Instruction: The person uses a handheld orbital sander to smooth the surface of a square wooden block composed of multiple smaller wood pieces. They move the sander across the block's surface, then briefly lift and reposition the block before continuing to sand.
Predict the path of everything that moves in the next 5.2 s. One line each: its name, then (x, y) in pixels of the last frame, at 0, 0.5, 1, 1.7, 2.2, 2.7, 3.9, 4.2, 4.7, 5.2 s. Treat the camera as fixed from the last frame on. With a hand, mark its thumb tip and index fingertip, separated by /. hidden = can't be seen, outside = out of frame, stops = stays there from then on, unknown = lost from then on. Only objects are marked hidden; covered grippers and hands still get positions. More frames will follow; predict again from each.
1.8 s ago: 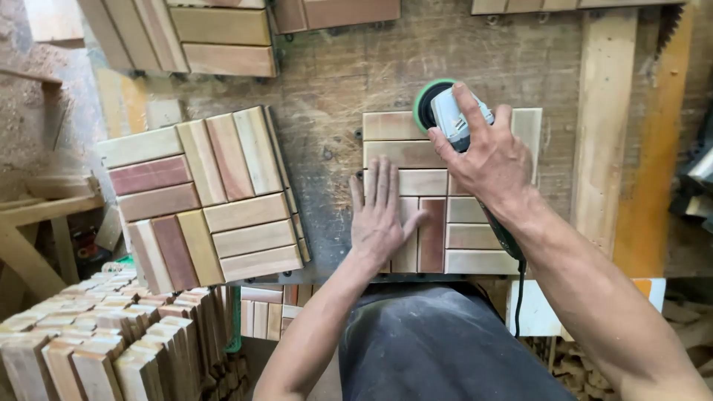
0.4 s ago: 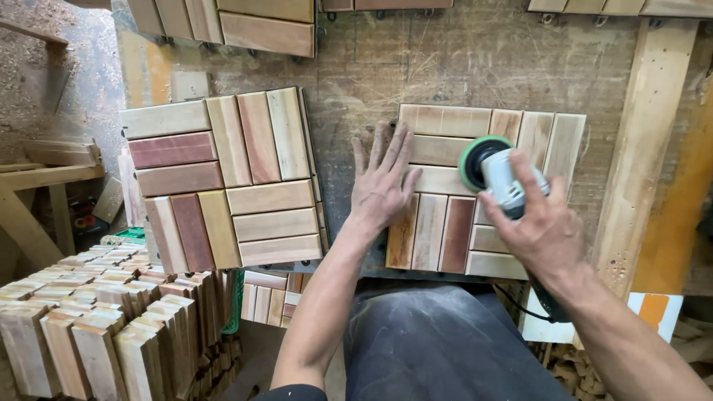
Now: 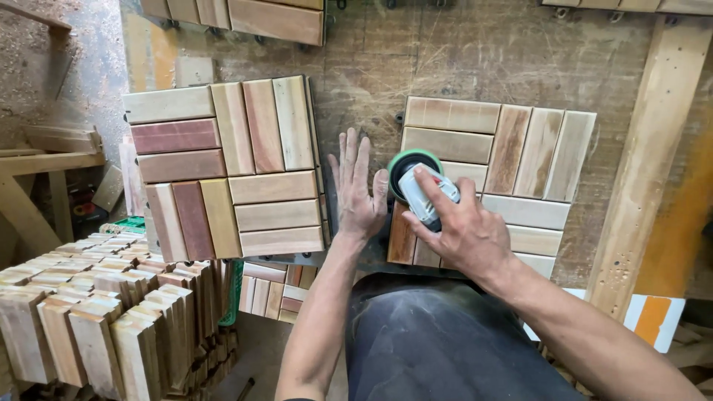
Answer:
handheld sander with green pad: (428, 200) (543, 201) (546, 147) (612, 133) (575, 232) (543, 251) (544, 303) (473, 273) (455, 240) (432, 204)
left hand: (385, 172)/(366, 139) (445, 192)/(440, 152) (463, 135)/(467, 96) (489, 130)/(481, 83) (490, 130)/(483, 84) (481, 167)/(481, 122) (454, 173)/(447, 129) (428, 152)/(434, 116) (425, 148)/(427, 110) (392, 125)/(421, 106)
right hand: (408, 220)/(418, 170) (515, 212)/(552, 162) (517, 152)/(556, 107) (579, 131)/(627, 90) (542, 243)/(585, 203) (509, 261)/(552, 223) (507, 316)/(555, 279) (447, 286)/(472, 246) (431, 261)/(450, 214) (412, 226)/(423, 171)

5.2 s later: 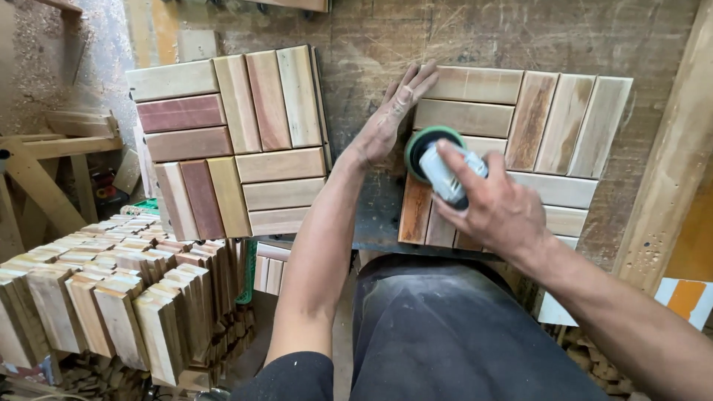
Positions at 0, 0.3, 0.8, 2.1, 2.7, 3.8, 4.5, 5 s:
handheld sander with green pad: (451, 179) (442, 207) (481, 247) (627, 194) (539, 95) (622, 123) (614, 239) (482, 264)
left hand: (410, 94)/(440, 73) (409, 93)/(439, 74) (428, 115)/(444, 82) (500, 246)/(497, 187) (481, 193)/(452, 141) (472, 187)/(447, 136) (552, 142)/(572, 85) (536, 152)/(572, 129)
right hand: (430, 203)/(443, 144) (422, 229)/(429, 176) (462, 268)/(473, 221) (587, 206)/(652, 156) (508, 110)/(550, 45) (586, 132)/(649, 72) (572, 247)/(642, 204) (447, 274)/(492, 237)

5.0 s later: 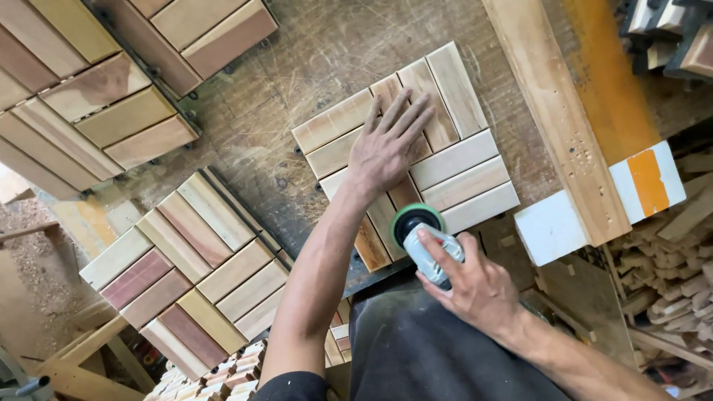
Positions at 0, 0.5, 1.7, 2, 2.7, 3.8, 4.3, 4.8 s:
handheld sander with green pad: (437, 257) (524, 230) (706, 253) outside outside outside outside (637, 247)
wooden tile with orange corner slat: (408, 167) (408, 167) (440, 157) (445, 154) outside outside stops
left hand: (424, 139)/(434, 107) (394, 213)/(355, 178) (415, 246)/(400, 232) (410, 253)/(400, 225) (616, 137)/(607, 105) outside (551, 163)/(549, 125) (288, 264)/(244, 259)
right hand: (418, 281)/(425, 233) (497, 251)/(530, 200) (659, 265)/outside (683, 282)/outside outside outside outside unknown

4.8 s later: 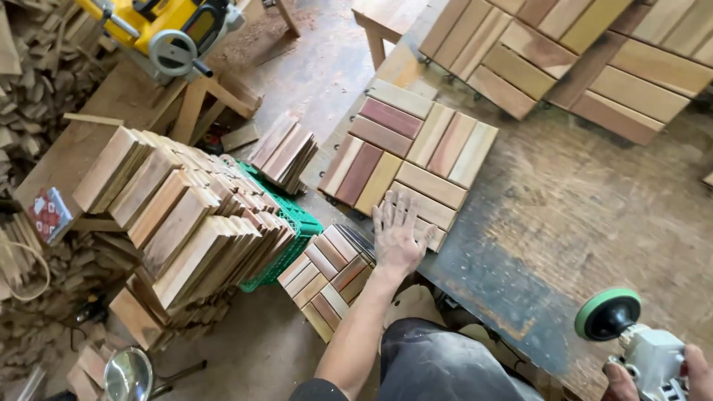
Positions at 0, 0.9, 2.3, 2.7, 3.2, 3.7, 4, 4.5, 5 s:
handheld sander with green pad: outside (526, 250) (666, 352) outside outside (704, 311) (663, 278) (655, 273) outside
wooden tile with purple and yellow slats: (403, 159) (403, 159) (530, 269) (574, 286) stops
left hand: (439, 227)/(416, 198) (432, 194)/(409, 158) (475, 293)/(463, 284) (514, 287)/(485, 256) (582, 252)/(576, 203) (538, 253)/(517, 210) (545, 298)/(530, 250) (548, 252)/(524, 208) (594, 283)/(589, 223)

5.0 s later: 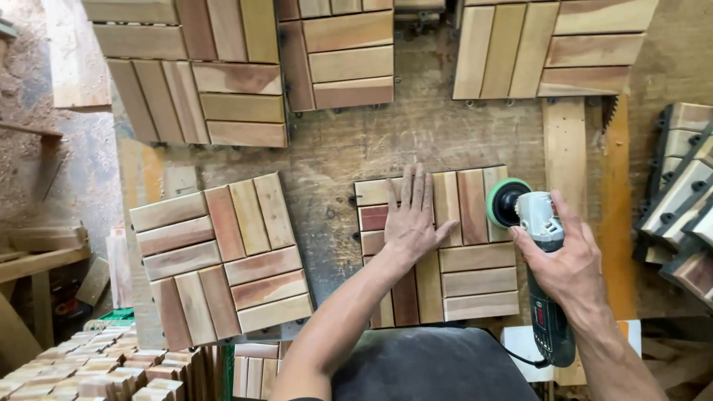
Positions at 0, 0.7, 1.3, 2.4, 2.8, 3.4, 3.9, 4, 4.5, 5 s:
handheld sander with green pad: (539, 225) (517, 207) (422, 188) (463, 184) (519, 177) (521, 184) (414, 192) (399, 193) (439, 188) (489, 178)
left hand: (458, 222)/(427, 173) (426, 254)/(367, 220) (428, 250)/(367, 211) (435, 237)/(390, 173) (458, 228)/(430, 159) (428, 217)/(407, 162) (372, 206)/(348, 174) (360, 205)/(339, 174) (398, 207)/(387, 169) (384, 196)/(372, 169)
right hand: (516, 233)/(555, 191) (494, 215)/(524, 172) (405, 200)/(418, 155) (445, 193)/(467, 151) (497, 184)/(528, 143) (499, 192)/(533, 154) (399, 206)/(411, 162) (386, 209)/(394, 165) (421, 202)/(436, 157) (465, 189)/(494, 148)

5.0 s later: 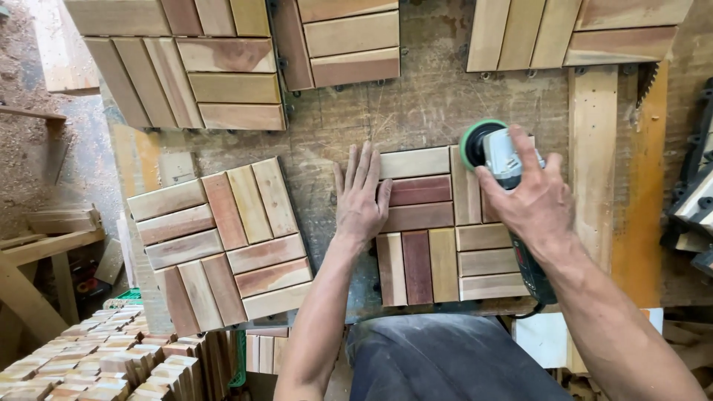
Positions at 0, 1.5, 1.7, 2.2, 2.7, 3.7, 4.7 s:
handheld sander with green pad: (506, 163) (432, 212) (399, 210) (445, 202) (531, 190) (414, 204) (509, 222)
left hand: (390, 181)/(378, 152) (341, 178)/(357, 151) (329, 178)/(348, 151) (347, 180)/(355, 151) (438, 220)/(421, 155) (343, 178)/(349, 155) (346, 180)/(365, 167)
right hand: (479, 174)/(513, 129) (417, 224)/(431, 180) (385, 227)/(393, 182) (424, 216)/(439, 171) (500, 199)/(540, 154) (399, 220)/(410, 175) (484, 234)/(519, 189)

